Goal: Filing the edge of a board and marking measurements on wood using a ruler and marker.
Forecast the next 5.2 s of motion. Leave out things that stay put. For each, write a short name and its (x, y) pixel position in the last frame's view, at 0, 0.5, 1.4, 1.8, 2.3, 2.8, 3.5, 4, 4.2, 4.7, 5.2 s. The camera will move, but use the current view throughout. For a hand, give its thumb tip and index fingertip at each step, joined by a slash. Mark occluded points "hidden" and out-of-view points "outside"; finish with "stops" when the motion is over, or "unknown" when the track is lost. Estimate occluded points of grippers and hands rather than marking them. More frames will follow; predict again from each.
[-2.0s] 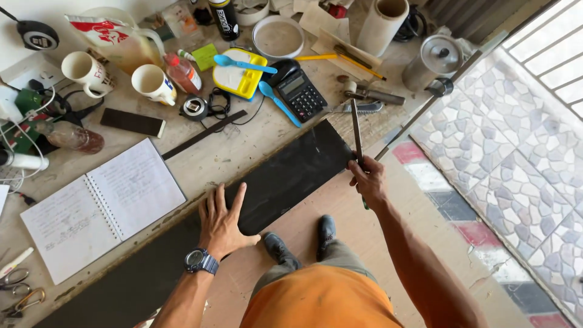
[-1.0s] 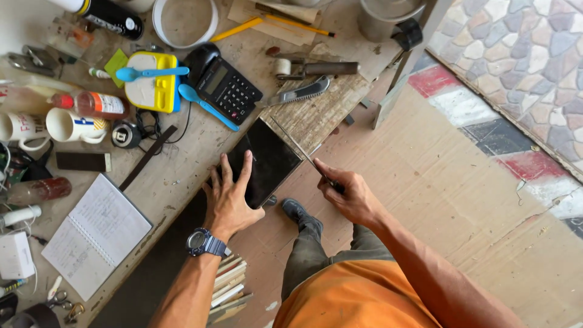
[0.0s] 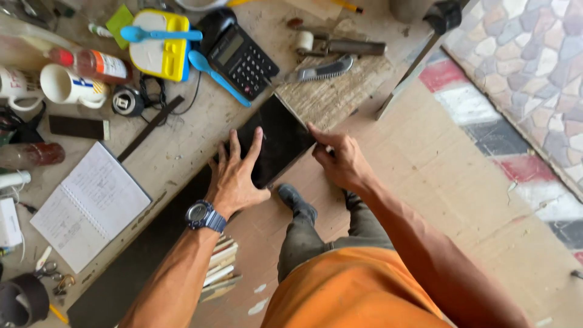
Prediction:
flat metal hand file: (302, 123) (296, 119) (268, 195) (269, 192) (281, 136) (301, 161) (303, 152) (317, 101) (312, 124) (285, 151) (224, 233)
long black board: (182, 223) (184, 229) (158, 251) (154, 250) (155, 241) (154, 242) (157, 243) (162, 239) stops
left hand: (265, 192)/(259, 128) (265, 193)/(258, 130) (209, 197)/(186, 175) (210, 197)/(185, 175) (213, 197)/(186, 174) (210, 198)/(184, 174) (210, 199)/(184, 175) (213, 197)/(186, 174) (210, 199)/(184, 176) (209, 197)/(187, 174) (168, 224)/(152, 211)
right hand: (319, 151)/(310, 127) (315, 151)/(305, 129) (283, 217)/(290, 232) (279, 212)/(289, 233) (296, 157)/(300, 183) (317, 182)/(321, 205) (316, 172)/(324, 199) (329, 123)/(334, 154) (334, 147)/(340, 174) (301, 181)/(305, 202) (234, 253)/(243, 273)

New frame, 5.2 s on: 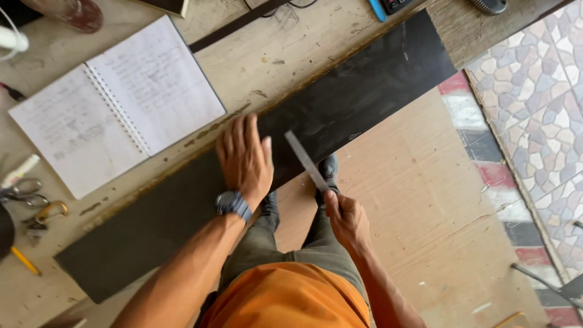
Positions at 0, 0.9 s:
flat metal hand file: (312, 168) (343, 104)
right hand: (328, 190)/(327, 216) (352, 132)/(345, 160)

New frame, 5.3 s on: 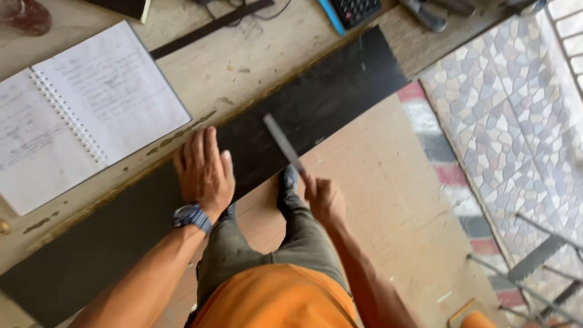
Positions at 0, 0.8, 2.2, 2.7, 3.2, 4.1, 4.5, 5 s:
flat metal hand file: (289, 151) (281, 141) (256, 161) (289, 142) (279, 164) (333, 119) (307, 133) (191, 230)
long black board: (210, 179) (199, 181) (190, 184) (193, 183) (210, 175) (214, 175) (201, 186) (185, 190)
left hand: (226, 154)/(211, 131) (199, 191)/(175, 161) (183, 197)/(166, 168) (185, 197)/(166, 169) (189, 196)/(173, 165) (193, 192)/(179, 164) (191, 193)/(176, 167) (117, 240)/(89, 214)
right hand: (309, 173)/(311, 195) (277, 178)/(276, 203) (263, 187)/(262, 217) (297, 191)/(296, 198) (296, 187)/(297, 207) (345, 142)/(345, 169) (333, 169)/(321, 170) (205, 254)/(211, 277)

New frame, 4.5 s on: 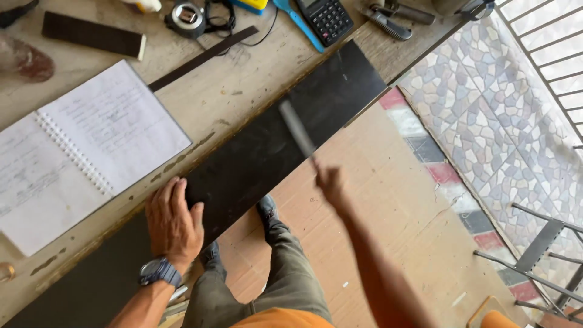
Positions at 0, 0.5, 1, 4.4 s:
flat metal hand file: (302, 139) (201, 246) (185, 242) (242, 193)
long black board: (210, 196) (194, 202) (175, 212) (204, 185)
left hand: (200, 204)/(184, 181) (131, 260)/(102, 237) (124, 268)/(88, 243) (135, 247)/(99, 227)
right hand: (332, 171)/(320, 172) (218, 268)/(226, 292) (198, 267)/(208, 292) (258, 220)/(263, 242)

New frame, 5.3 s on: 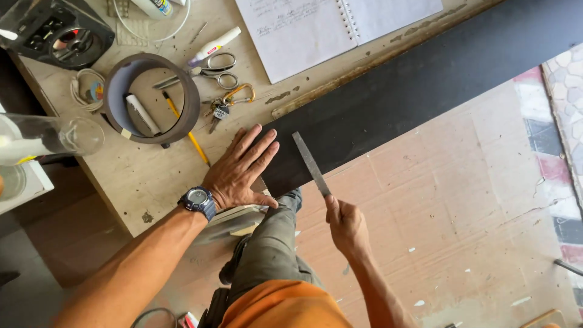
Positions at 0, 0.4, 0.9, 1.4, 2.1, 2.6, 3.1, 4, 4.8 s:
flat metal hand file: (315, 171) (326, 166) (373, 110) (374, 116) (429, 87) (388, 131) (343, 149) (288, 164) (287, 149)
long black board: (424, 82) (410, 92) (399, 94) (401, 93) (420, 80) (428, 76) (422, 77) (366, 113) (364, 112)
left hand: (281, 208)/(280, 145) (282, 204)/(279, 146) (283, 199)/(280, 146) (283, 192)/(281, 142) (285, 192)/(284, 142) (285, 195)/(284, 143) (278, 196)/(279, 142) (275, 194)/(258, 130) (275, 189)/(259, 129)
right hand: (333, 194)/(330, 218) (337, 192)/(333, 221) (382, 134)/(370, 168) (376, 145)/(364, 176) (429, 136)/(425, 146) (414, 164)/(405, 165) (358, 169)/(350, 201) (299, 188)/(291, 215) (294, 183)/(288, 211)

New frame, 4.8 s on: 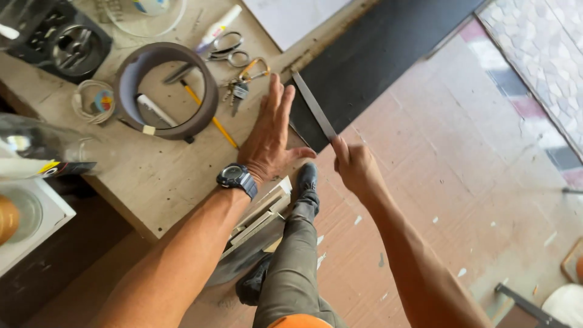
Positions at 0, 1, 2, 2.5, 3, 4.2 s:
flat metal hand file: (319, 114) (348, 88) (384, 54) (381, 74) (367, 103) (324, 107)
long black board: (401, 32) (421, 13) (434, 13) outside outside (419, 13)
left hand: (319, 157)/(295, 86) (322, 154)/(309, 107) (325, 155)/(311, 118) (324, 153)/(311, 118) (323, 158)/(310, 121) (320, 156)/(293, 127)
right hand: (336, 145)/(336, 180) (358, 125)/(363, 150) (385, 94)/(382, 130) (398, 115)/(397, 117) (392, 121)/(393, 140) (336, 143)/(341, 162)

